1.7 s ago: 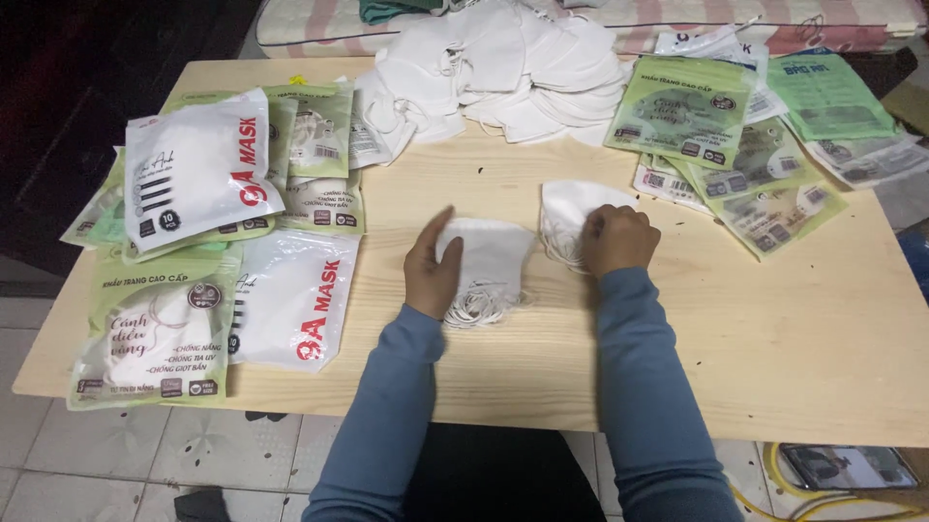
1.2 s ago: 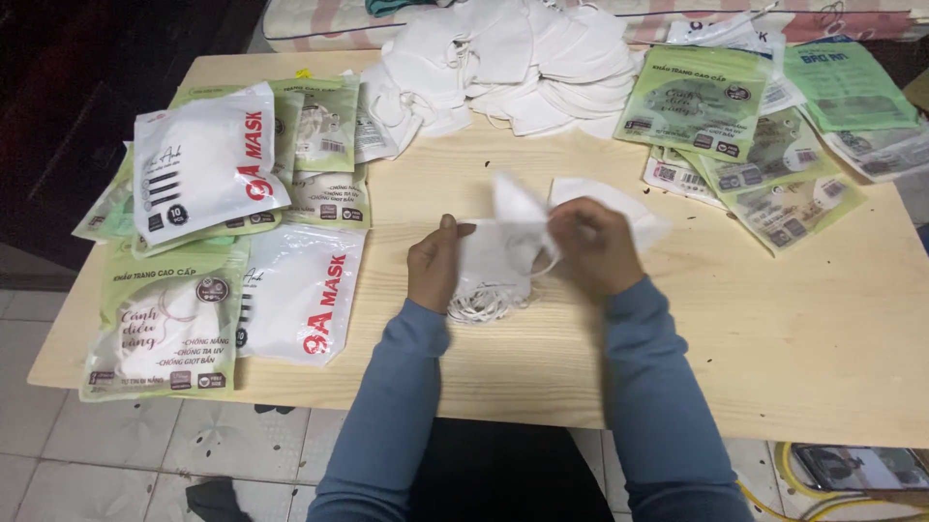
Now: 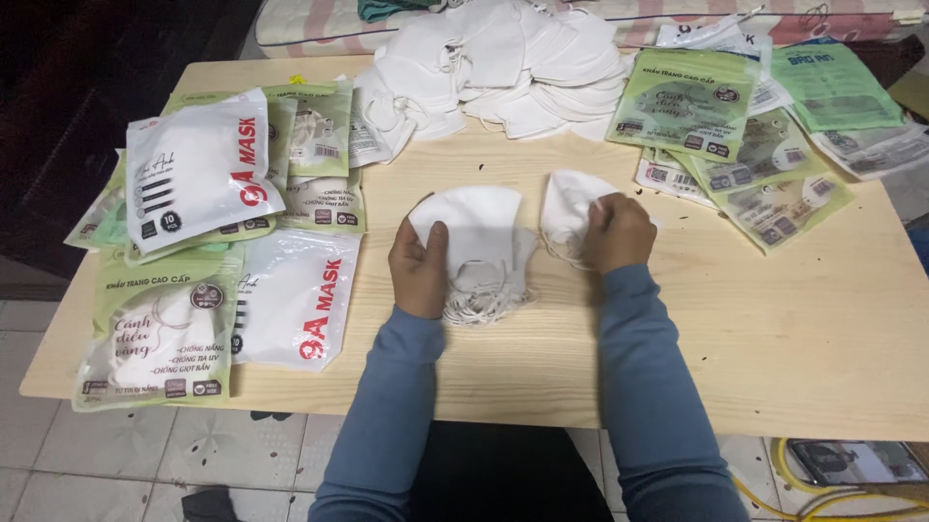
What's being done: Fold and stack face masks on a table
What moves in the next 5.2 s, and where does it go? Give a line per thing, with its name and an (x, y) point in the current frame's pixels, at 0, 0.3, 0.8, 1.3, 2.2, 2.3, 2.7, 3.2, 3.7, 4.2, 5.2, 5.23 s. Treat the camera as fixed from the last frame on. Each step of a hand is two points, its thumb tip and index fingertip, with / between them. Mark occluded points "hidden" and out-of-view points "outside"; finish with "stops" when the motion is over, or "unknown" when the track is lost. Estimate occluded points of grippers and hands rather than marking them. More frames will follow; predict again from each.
white face mask: (576, 210) (619, 175) (478, 247) (483, 238) hidden hidden hidden hidden hidden hidden hidden hidden
white face mask: hidden hidden (599, 221) (585, 210) (520, 207) (487, 244) (489, 243) hidden hidden hidden hidden hidden
white face mask: hidden hidden hidden hidden hidden (608, 218) (583, 209) (585, 205) (485, 235) (487, 239) hidden hidden
white face mask: hidden hidden hidden hidden hidden hidden hidden hidden (606, 222) (606, 222) (514, 217) (500, 228)
left hand: (440, 225)/(429, 202) (456, 238)/(444, 205) (442, 226)/(452, 218) (449, 230)/(449, 214) (449, 225)/(466, 227) (443, 226)/(464, 230) (452, 234)/(453, 221) (444, 236)/(439, 212) (444, 234)/(463, 235) (448, 235)/(457, 225) (456, 227)/(471, 228) (454, 226)/(471, 228)
right hand: (596, 209)/(602, 208) (612, 196)/(621, 193) (503, 248)/(505, 239) (569, 213)/(572, 208) (549, 220)/(554, 218) (522, 241)/(524, 236) (570, 224)/(572, 213) (590, 214)/(597, 211) (499, 252)/(502, 248) (549, 221)/(550, 217) (538, 233)/(537, 226) (527, 240)/(527, 231)

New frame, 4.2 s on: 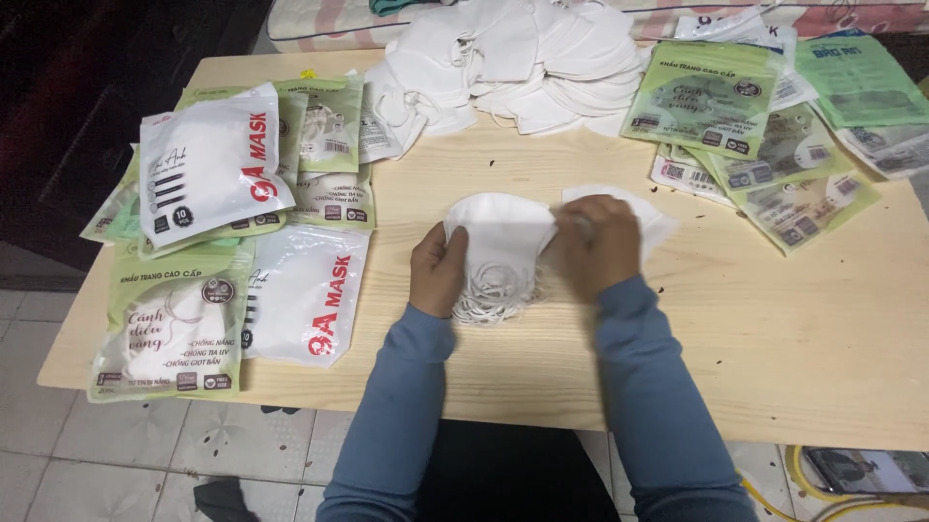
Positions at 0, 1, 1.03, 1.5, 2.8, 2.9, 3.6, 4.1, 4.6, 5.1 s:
stack of white face masks: (496, 273) (498, 269) (498, 273) (499, 266) (485, 284) (477, 281) (533, 205) (472, 230) (339, 271) (339, 271)
bundle of folded white masks: hidden hidden hidden hidden (483, 222) (448, 204) (456, 222) (484, 253) (479, 262) (477, 259)
white face mask: (624, 215) (525, 213) (510, 223) (499, 239) hidden hidden hidden hidden hidden hidden
left hand: (458, 230)/(468, 220) (466, 223)/(481, 223) (464, 221)/(482, 223) (464, 230)/(465, 224) (443, 223)/(448, 216) (406, 208)/(413, 199) (413, 209)/(417, 202) (456, 228)/(462, 220) stops
right hand: (561, 217)/(562, 212) (550, 229)/(549, 222) (539, 236)/(538, 227) (582, 231)/(578, 216) (504, 244)/(499, 235) (497, 255)/(497, 229) (541, 245)/(526, 203) (566, 205)/(607, 159) (584, 203)/(597, 182) (586, 191)/(612, 180)

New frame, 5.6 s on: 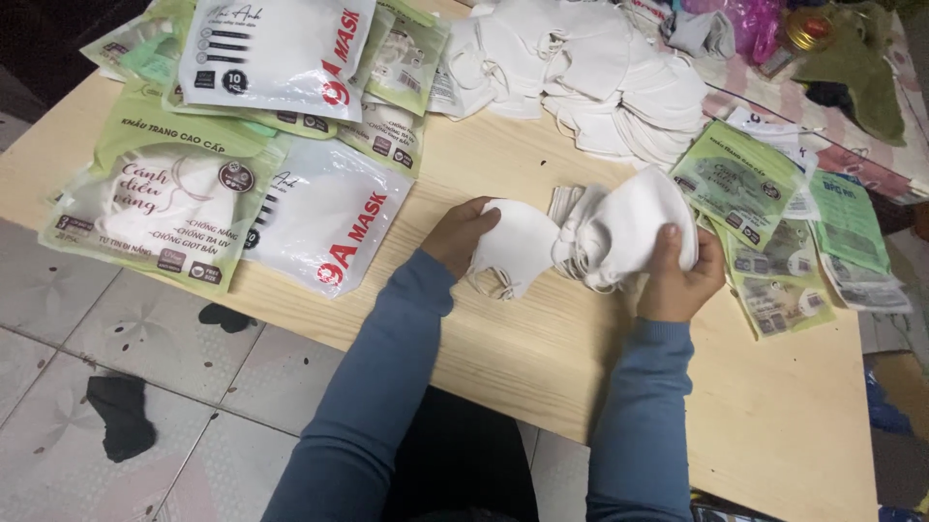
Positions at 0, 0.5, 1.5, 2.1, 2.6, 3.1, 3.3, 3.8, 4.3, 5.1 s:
few white face masks: (639, 225) (521, 246) hidden hidden hidden hidden hidden hidden hidden hidden
few white face masks: hidden (619, 228) (611, 227) (540, 246) (532, 237) (518, 246) (515, 245) hidden hidden hidden
white face mask: hidden hidden hidden hidden hidden hidden (623, 226) (618, 219) (627, 206) (510, 238)
right hand: (667, 226)/(679, 228) (543, 237)/(552, 235) (610, 246)/(654, 222) (559, 245)/(579, 222) (546, 238)/(572, 223) (525, 253)/(550, 230) (518, 252)/(543, 230) (611, 244)/(631, 225) (615, 231)/(619, 225) (570, 235)/(571, 231)

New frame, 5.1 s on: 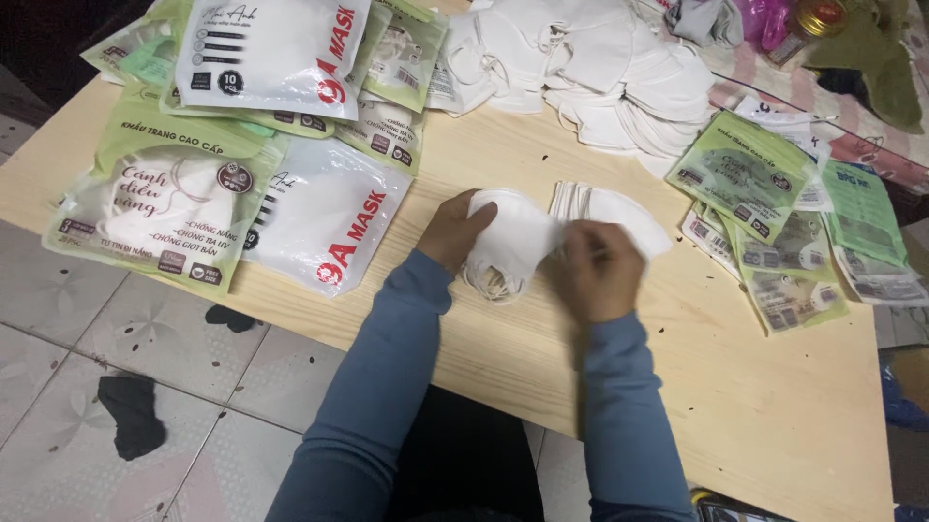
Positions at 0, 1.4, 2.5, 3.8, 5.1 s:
right hand: (573, 234)/(573, 229) (552, 239)/(552, 232) (533, 249)/(537, 242) (626, 236)/(630, 228) (574, 246)/(573, 216)

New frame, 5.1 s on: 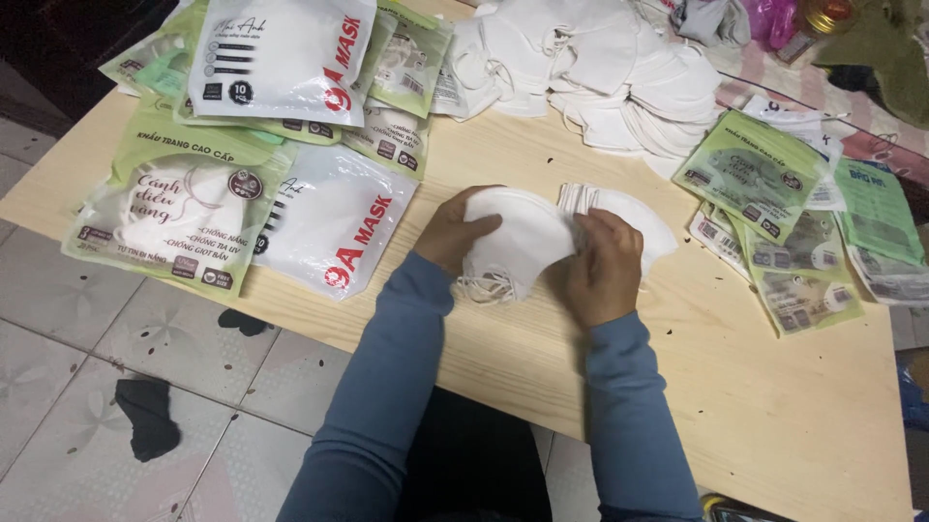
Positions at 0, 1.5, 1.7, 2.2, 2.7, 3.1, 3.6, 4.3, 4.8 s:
stack of white face masks: (618, 220) (618, 220) (618, 220) (598, 218) (581, 202) stops
bundle of folded white masks: (512, 244) (524, 263) (511, 235) (506, 216) (530, 277) (561, 255) (520, 264) (521, 270) (520, 273)
left hand: (502, 218)/(501, 186) (540, 222)/(540, 208) (512, 219)/(508, 193) (496, 210)/(489, 192) (522, 251)/(523, 222) (534, 213)/(545, 205) (506, 197)/(511, 219) (501, 202)/(512, 228) (505, 201)/(513, 228)
right hand: (575, 247)/(574, 217) (536, 257)/(531, 231) (548, 250)/(557, 213) (556, 232)/(617, 208) (580, 260)/(596, 225) (565, 258)/(577, 240) (557, 267)/(548, 250) (556, 270)/(558, 247) (546, 279)/(552, 255)

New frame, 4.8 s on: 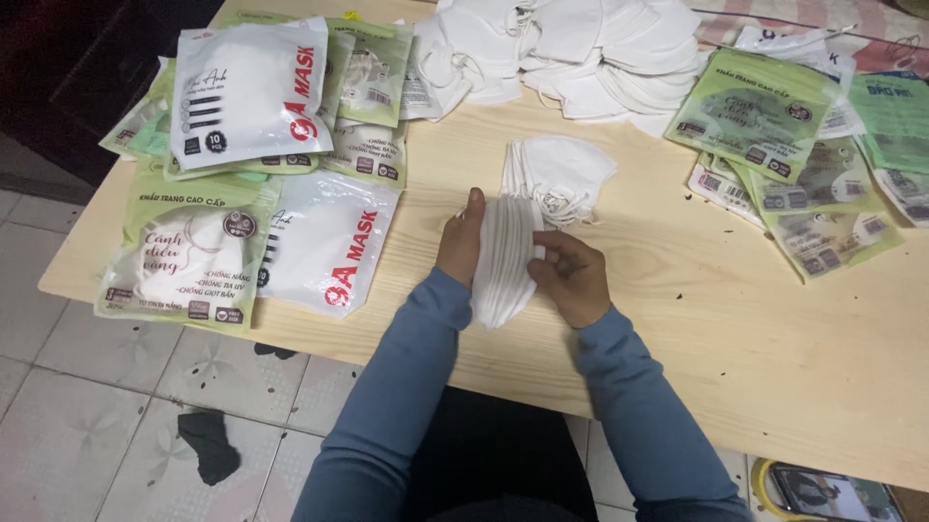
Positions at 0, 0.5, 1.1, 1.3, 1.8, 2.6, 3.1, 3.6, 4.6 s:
bundle of folded white masks: (507, 260) (507, 262) (508, 260) (510, 262) (511, 264) (509, 265) (511, 263) (514, 263) (454, 189)
left hand: (477, 190)/(497, 215) (482, 195)/(502, 217) (483, 191)/(501, 218) (482, 193)/(501, 219) (485, 196)/(502, 220) (482, 201)/(499, 224) (483, 200)/(499, 223) (489, 197)/(502, 225) (484, 219)/(466, 200)
right hand: (533, 262)/(535, 235) (536, 260)/(535, 238) (529, 265)/(537, 228) (537, 256)/(547, 215) (535, 263)/(539, 230) (537, 257)/(538, 224) (538, 258)/(543, 212) (546, 252)/(559, 197) (567, 242)/(580, 217)

